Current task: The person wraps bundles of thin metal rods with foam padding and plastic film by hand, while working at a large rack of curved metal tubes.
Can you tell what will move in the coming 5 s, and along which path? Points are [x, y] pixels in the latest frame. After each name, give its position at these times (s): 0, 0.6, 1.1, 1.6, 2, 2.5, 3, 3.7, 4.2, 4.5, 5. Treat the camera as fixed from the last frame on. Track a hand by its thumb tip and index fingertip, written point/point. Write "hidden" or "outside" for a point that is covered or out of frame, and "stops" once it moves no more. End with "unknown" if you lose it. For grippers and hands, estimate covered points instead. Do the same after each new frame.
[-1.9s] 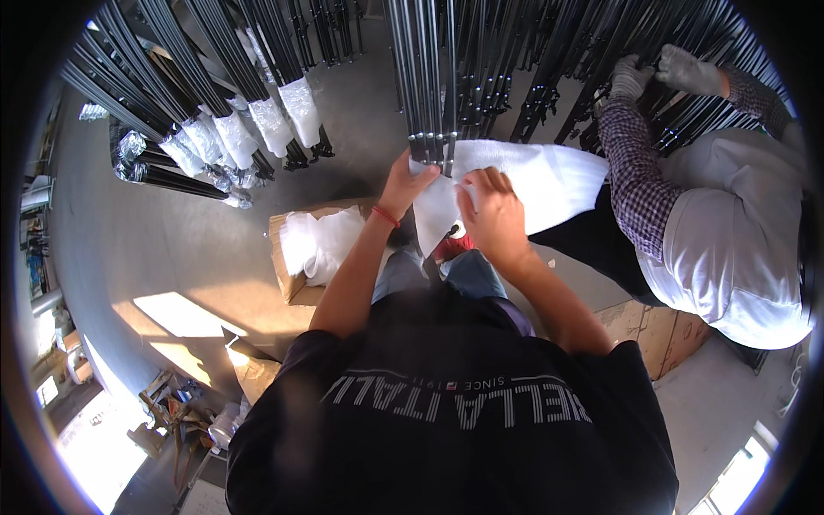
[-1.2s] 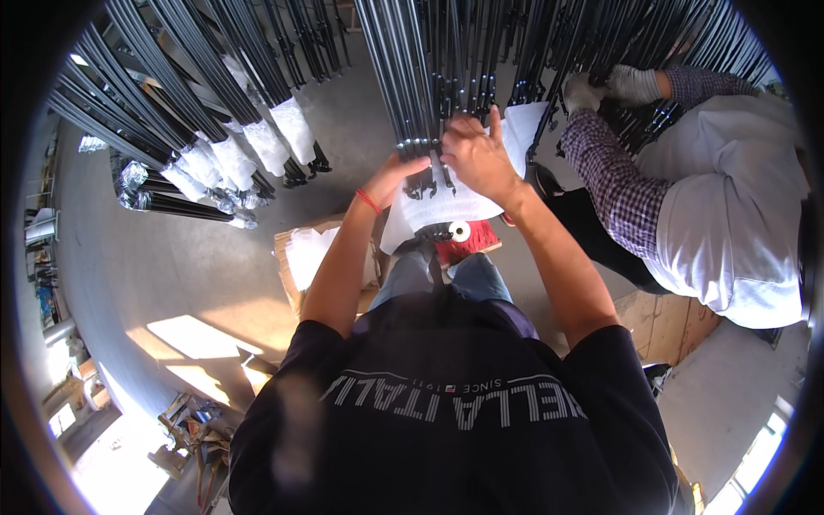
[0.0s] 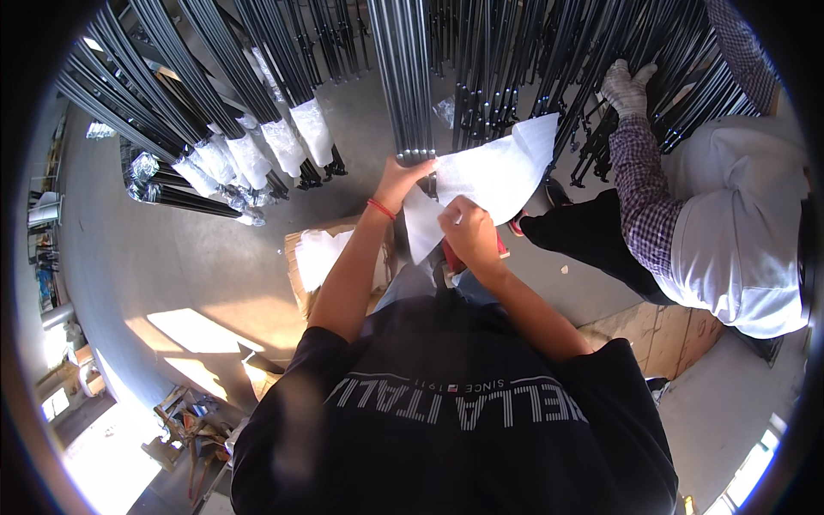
bundle of black metal rods: [407, 84] [403, 89] [397, 89] [395, 97] [389, 98] [388, 106] [386, 109] [389, 93] [391, 86] [395, 83] [403, 84]
white foam sheet: [483, 180] [487, 171] [469, 158] [454, 164] [413, 238] [412, 256] [361, 236] [477, 211] [475, 216] [481, 214] [464, 210]
left hand: [433, 162]/[433, 158] [423, 194]/[427, 169] [420, 184]/[418, 169] [416, 201]/[412, 186] [414, 214]/[387, 190] [424, 218]/[370, 170] [326, 220]/[307, 206] [436, 216]/[444, 195] [430, 211]/[425, 196] [439, 211]/[433, 197] [440, 208]/[437, 197]
right hand: [443, 216]/[452, 211] [442, 175]/[449, 179] [430, 198]/[436, 179] [412, 217]/[428, 186] [408, 218]/[394, 194] [403, 241]/[391, 201] [404, 244]/[393, 205] [426, 216]/[424, 194] [433, 207]/[435, 186] [441, 219]/[441, 199] [499, 206]/[488, 195]

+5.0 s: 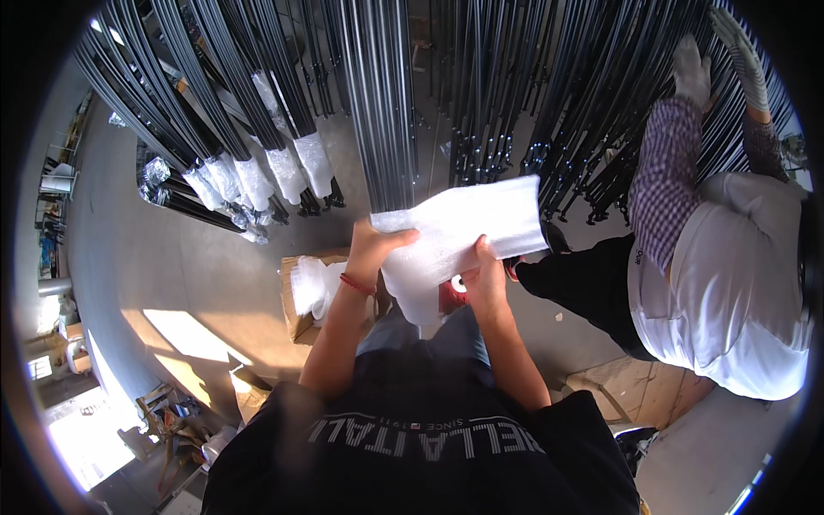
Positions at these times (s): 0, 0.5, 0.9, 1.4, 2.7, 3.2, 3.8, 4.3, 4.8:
bundle of black metal rods: [382, 109] [378, 109] [366, 103] [382, 107] [394, 139] [398, 149] [371, 154] [288, 159] [388, 104]
white foam sheet: [444, 238] [397, 260] [383, 258] [394, 262] [425, 240] [439, 213] [417, 217] [348, 244] [407, 239]
roll of plastic stretch film: [460, 283] [460, 283] [460, 283] [460, 283] [460, 283] [460, 283] [460, 283] [458, 276] [472, 271]
left hand: [415, 232]/[414, 223] [379, 234]/[396, 225] [374, 240]/[355, 199] [377, 245]/[369, 229] [407, 226]/[363, 201] [407, 226]/[408, 214] [400, 212]/[393, 189] [345, 214]/[328, 189] [392, 226]/[404, 228]
right hand: [484, 236]/[474, 226] [376, 235]/[369, 241] [357, 261]/[360, 269] [371, 249]/[368, 254] [421, 263]/[410, 248] [444, 218]/[448, 224] [445, 293]/[455, 297] [452, 276]/[474, 280] [515, 290]/[496, 217]

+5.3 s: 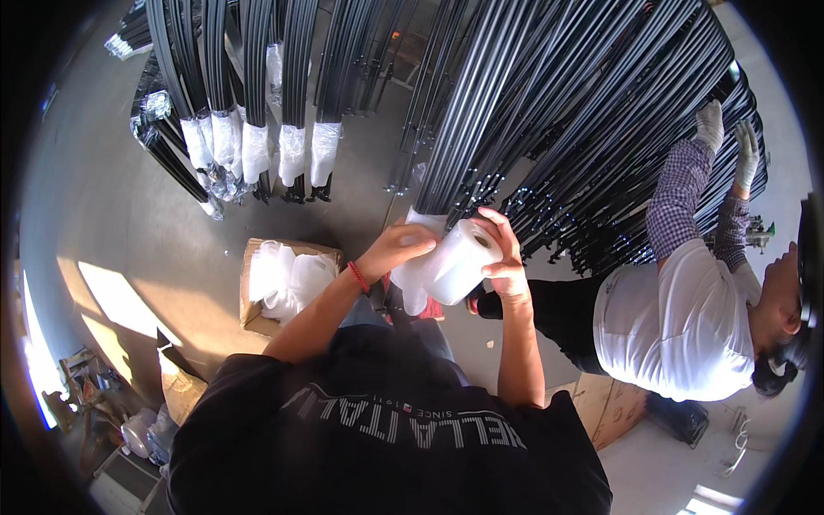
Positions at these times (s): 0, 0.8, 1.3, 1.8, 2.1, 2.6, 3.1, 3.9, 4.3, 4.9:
bundle of black metal rods: [466, 116] [457, 115] [454, 136] [472, 142] [472, 142] [472, 142] [472, 142] [461, 148] [458, 139] [458, 143]
white foam sheet: [415, 264] [408, 275] [417, 281] [425, 286] [425, 286] [425, 286] [425, 286] [423, 266] [421, 269] [421, 280]
roll of plastic stretch film: [458, 261] [460, 263] [475, 270] [472, 273] [471, 264] [446, 254] [459, 260] [469, 194] [403, 178] [399, 181]
left hand: [430, 246]/[436, 245] [426, 246]/[427, 248] [421, 252]/[429, 252] [429, 284]/[433, 255] [440, 278]/[442, 231] [421, 224]/[442, 206] [411, 225]/[422, 199] [400, 210]/[405, 235] [402, 214]/[408, 221] [412, 227]/[405, 214]
right hand: [486, 274]/[481, 211] [487, 279]/[481, 213] [503, 253]/[471, 236] [481, 257]/[460, 246] [482, 251]/[463, 240] [485, 259]/[487, 230] [448, 276]/[482, 239] [455, 186]/[482, 171] [416, 184]/[418, 181] [417, 184]/[414, 186]

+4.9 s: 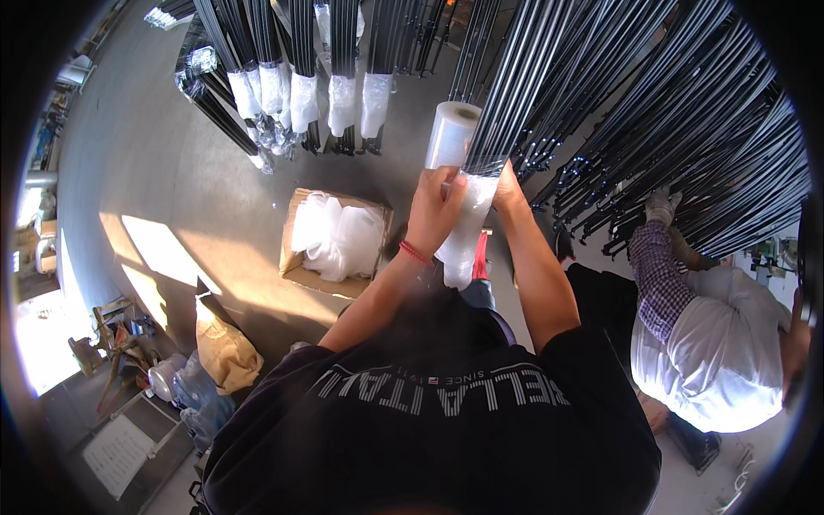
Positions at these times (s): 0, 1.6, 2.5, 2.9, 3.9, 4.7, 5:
bundle of black metal rods: [515, 90] [544, 55] [551, 36] [543, 43] [534, 66] [524, 78] [518, 75]
white foam sheet: [466, 232] [450, 234] [449, 228] [460, 227] [466, 243] [463, 224] [462, 221]
roll of plastic stretch film: [453, 136] [457, 152] [398, 187] [416, 198] [438, 210] [389, 197] [388, 196]
left hand: [464, 182]/[457, 170] [468, 175]/[467, 154] [392, 223]/[405, 175] [407, 233]/[419, 178] [426, 261]/[436, 184] [367, 229]/[402, 170] [369, 227]/[394, 173]
right hand: [472, 141]/[469, 143] [485, 192]/[478, 180] [478, 196]/[483, 180] [478, 197]/[482, 181] [472, 181]/[477, 183] [476, 178]/[477, 178] [469, 166]/[469, 163]

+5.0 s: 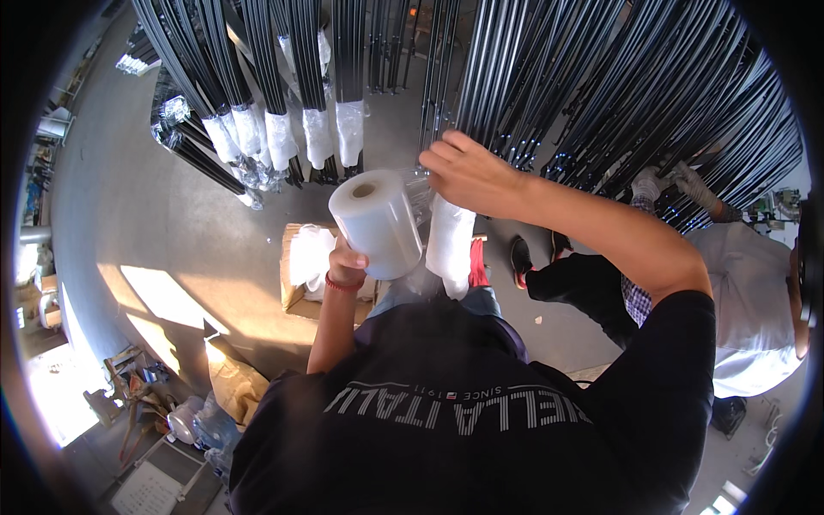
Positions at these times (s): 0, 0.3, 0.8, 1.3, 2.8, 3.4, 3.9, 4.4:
bundle of black metal rods: [487, 84] [468, 83] [483, 88] [483, 88] [452, 100] [461, 95] [472, 106] [476, 101]
white foam sheet: [449, 242] [448, 239] [470, 190] [470, 190] [443, 245] [448, 240] [451, 237] [453, 214]
roll of plastic stretch film: [376, 224] [396, 236] [458, 238] [492, 240] [394, 205] [383, 211] [386, 217] [426, 260]
left hand: [362, 258]/[379, 200] [403, 280]/[403, 207] [470, 285]/[431, 216] [464, 240]/[457, 203] [401, 229]/[385, 187] [397, 234]/[384, 193] [391, 254]/[391, 198] [433, 308]/[420, 230]
right hand: [451, 183]/[451, 180] [436, 175]/[436, 172] [442, 269]/[490, 209] [482, 249]/[525, 210] [412, 197]/[398, 190] [436, 221]/[427, 198] stops

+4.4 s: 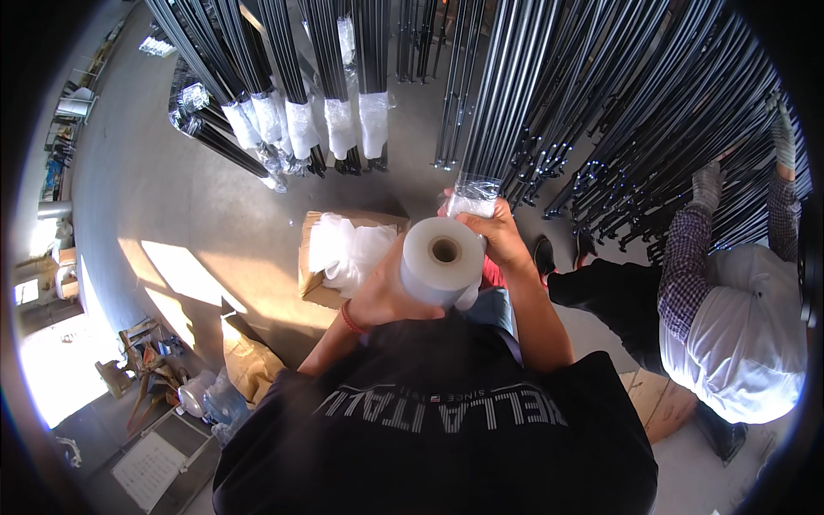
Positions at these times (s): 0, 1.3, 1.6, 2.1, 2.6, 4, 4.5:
bundle of black metal rods: [502, 97] [497, 90] [498, 92] [486, 95] [470, 89] [477, 95] [463, 88]
white foam sheet: [470, 219] [473, 230] [476, 243] [472, 251] [469, 249] [476, 238] [467, 230]
roll of plastic stretch film: [440, 263] [505, 245] [538, 241] [508, 223] [495, 207] [528, 215] [522, 255]
left hand: [444, 314]/[437, 231] [485, 199]/[482, 197] [479, 205]/[478, 202] [485, 222]/[479, 195] [479, 224]/[464, 191] [475, 223]/[476, 200] [465, 208]/[471, 193]
right hand: [459, 217]/[450, 193] [486, 249]/[552, 223] [521, 244]/[578, 220] [493, 231]/[529, 189] [483, 225]/[508, 172] [564, 219]/[518, 182] [554, 261]/[512, 218]

